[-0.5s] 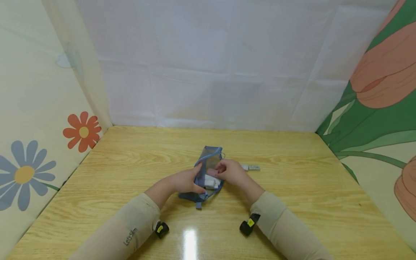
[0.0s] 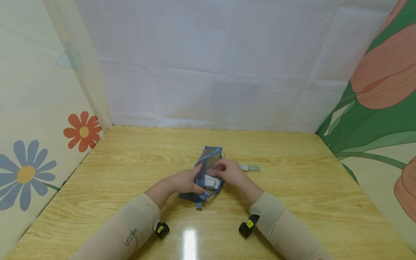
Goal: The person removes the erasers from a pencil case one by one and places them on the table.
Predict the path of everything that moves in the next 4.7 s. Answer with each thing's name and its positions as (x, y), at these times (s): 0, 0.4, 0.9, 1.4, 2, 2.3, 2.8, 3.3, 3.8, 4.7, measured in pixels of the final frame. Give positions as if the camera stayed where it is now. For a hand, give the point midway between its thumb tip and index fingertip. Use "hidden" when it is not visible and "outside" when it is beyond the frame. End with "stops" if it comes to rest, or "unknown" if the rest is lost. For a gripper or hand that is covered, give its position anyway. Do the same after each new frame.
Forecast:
pink eraser: (212, 172) (215, 170) (223, 167) (246, 158) (255, 160) stops
right hand: (207, 171) (210, 169) (218, 167) (242, 157) (253, 159) (253, 159) (252, 161) (246, 156) (227, 163) (205, 179)

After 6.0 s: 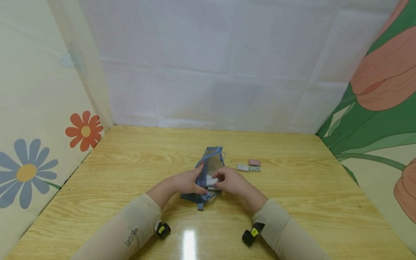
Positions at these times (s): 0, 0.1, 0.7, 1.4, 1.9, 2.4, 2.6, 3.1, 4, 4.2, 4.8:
long white rounded eraser: (213, 181) (213, 181) (226, 162) (239, 153) (241, 157) (238, 159) stops
right hand: (207, 182) (208, 181) (224, 162) (237, 152) (238, 156) (237, 159) (238, 160) (238, 160) (235, 157) (228, 160) (214, 177)

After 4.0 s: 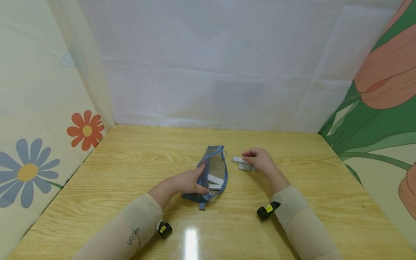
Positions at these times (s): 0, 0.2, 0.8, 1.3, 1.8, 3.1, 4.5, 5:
long white rectangular eraser: (216, 179) (216, 179) (216, 179) (216, 180) (217, 178) (244, 173) (252, 174) (253, 174)
right hand: (236, 157) (230, 160) (215, 176) (214, 182) (215, 181) (244, 171) (253, 172) (251, 167)

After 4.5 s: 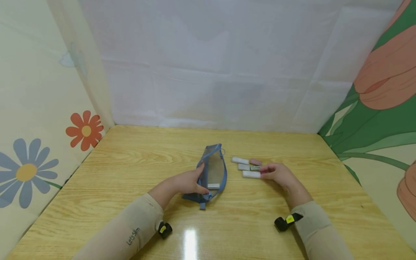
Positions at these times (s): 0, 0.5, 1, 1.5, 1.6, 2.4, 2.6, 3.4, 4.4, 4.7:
small white eraser: (214, 186) (214, 186) (214, 186) (214, 186) (214, 186) (213, 187) (214, 186) (229, 170) (235, 171) (235, 173)
right hand: (252, 172) (250, 167) (227, 171) (210, 183) (209, 184) (208, 188) (210, 186) (224, 170) (231, 172) (231, 173)

